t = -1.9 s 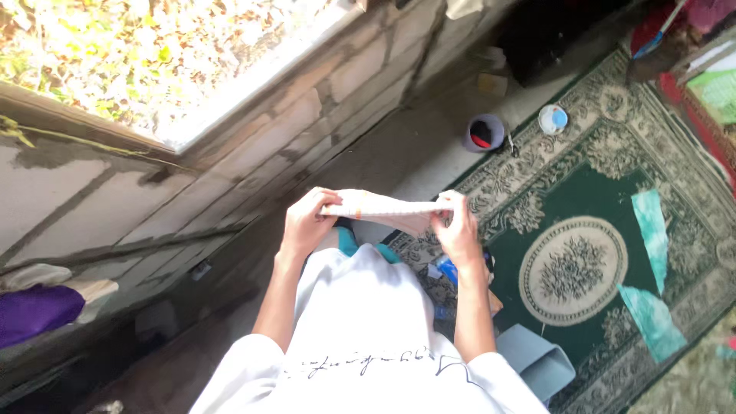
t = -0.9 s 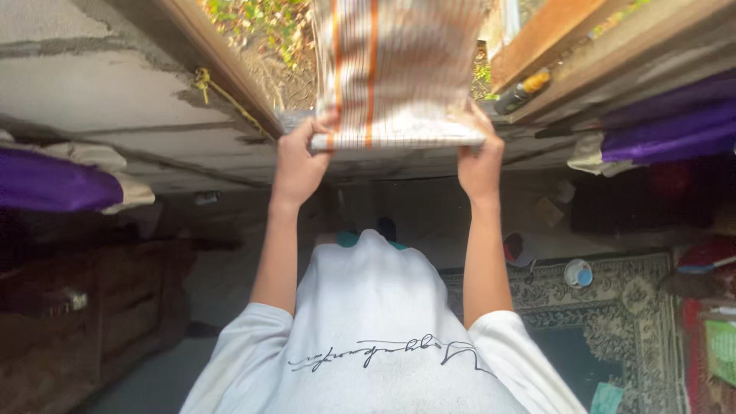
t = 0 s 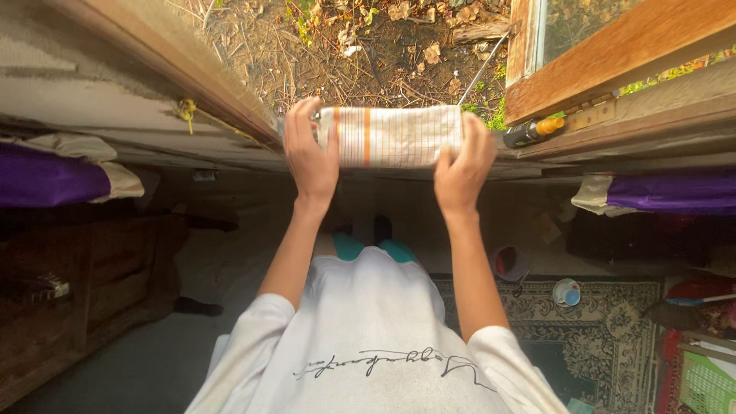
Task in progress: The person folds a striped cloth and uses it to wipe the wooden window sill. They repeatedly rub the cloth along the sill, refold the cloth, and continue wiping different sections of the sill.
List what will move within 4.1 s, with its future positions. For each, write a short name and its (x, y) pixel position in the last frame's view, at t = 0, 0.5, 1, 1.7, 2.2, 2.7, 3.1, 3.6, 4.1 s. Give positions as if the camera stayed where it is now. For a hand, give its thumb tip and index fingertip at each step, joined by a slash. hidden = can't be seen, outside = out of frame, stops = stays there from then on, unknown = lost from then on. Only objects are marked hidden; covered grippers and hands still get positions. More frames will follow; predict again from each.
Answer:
white cloth with orange stripes: (391, 136) (429, 148) (347, 142) (420, 155) (370, 151) (458, 164) (357, 152) (417, 163) (366, 159)
left hand: (332, 125)/(319, 103) (408, 172)/(407, 136) (322, 156)/(319, 131) (408, 185)/(411, 152) (361, 163)/(356, 140) (443, 183)/(457, 156) (338, 161)/(341, 143) (409, 169)/(419, 156) (357, 168)/(361, 157)
right hand: (446, 142)/(462, 115) (461, 167)/(472, 144) (365, 161)/(370, 133) (434, 171)/(441, 151) (403, 174)/(398, 151) (495, 171)/(492, 156) (384, 170)/(380, 153) (459, 161)/(451, 163) (390, 160)/(393, 157)

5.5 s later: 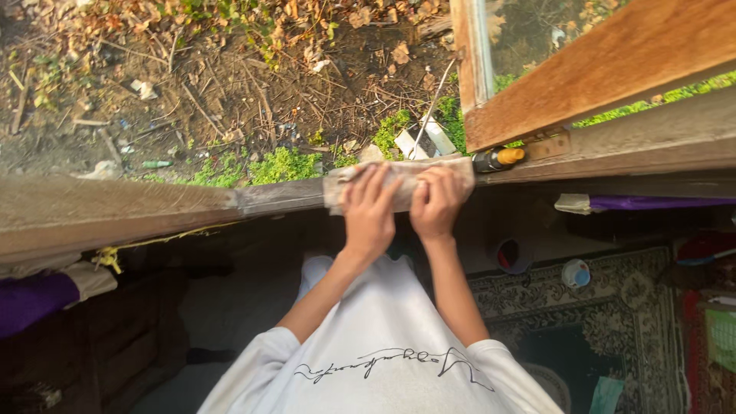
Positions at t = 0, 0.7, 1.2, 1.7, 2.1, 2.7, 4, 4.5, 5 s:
white cloth with orange stripes: (399, 185) (314, 195) (384, 191) (339, 198) (403, 192) (363, 200) (405, 194) (338, 199) (397, 194)
left hand: (388, 201)/(397, 175) (296, 208)/(303, 192) (389, 243)/(371, 191) (332, 205)/(333, 189) (396, 211)/(395, 185) (362, 211)/(358, 187) (397, 216)/(400, 187) (335, 208)/(334, 188) (384, 215)/(389, 187)
right hand: (421, 180)/(419, 177) (342, 204)/(336, 192) (415, 217)/(403, 183) (360, 200)/(363, 192) (423, 187)/(425, 186) (388, 199)/(386, 193) (425, 189)/(425, 187) (363, 207)/(362, 193) (414, 194)/(415, 183)

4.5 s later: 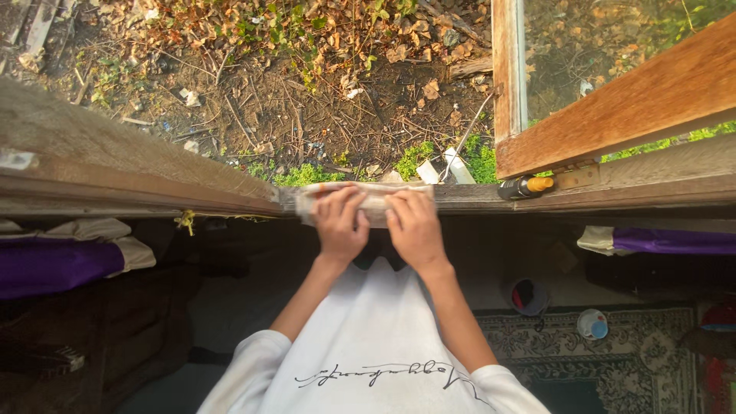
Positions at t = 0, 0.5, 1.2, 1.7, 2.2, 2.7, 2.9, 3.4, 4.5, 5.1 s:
white cloth with orange stripes: (366, 202) (423, 202) (410, 205) (375, 208) (399, 210) (415, 211) (345, 207) (414, 220) (445, 278) (455, 194)
left hand: (361, 211)/(362, 192) (408, 222)/(415, 195) (405, 220)/(405, 190) (366, 226)/(368, 200) (388, 221)/(395, 203) (394, 228)/(410, 206) (330, 221)/(338, 201) (395, 238)/(412, 229) (433, 240)/(440, 239) (445, 154)/(463, 141)
right hand: (389, 212)/(389, 198) (439, 203)/(441, 193) (440, 204)/(437, 197) (393, 208)/(395, 206) (419, 216)/(423, 205) (435, 215)/(434, 207) (363, 224)/(366, 205) (439, 232)/(436, 225) (470, 286)/(470, 273) (482, 185)/(510, 160)

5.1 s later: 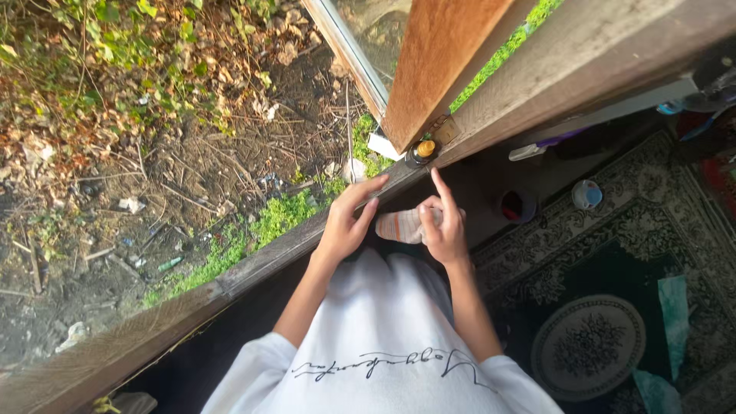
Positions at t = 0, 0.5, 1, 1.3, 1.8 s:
white cloth with orange stripes: (405, 225) (390, 224) (397, 214) (395, 218) (399, 223)
small dark bottle with orange cap: (422, 152) (422, 152) (422, 152) (422, 152) (403, 177)
left hand: (375, 199)/(384, 179) (389, 180)/(396, 154) (391, 181)/(400, 154) (393, 183)/(402, 155) (391, 189)/(397, 164)
right hand: (424, 204)/(437, 167) (407, 211)/(424, 172) (407, 201)/(427, 162) (410, 204)/(426, 165) (407, 214)/(415, 181)

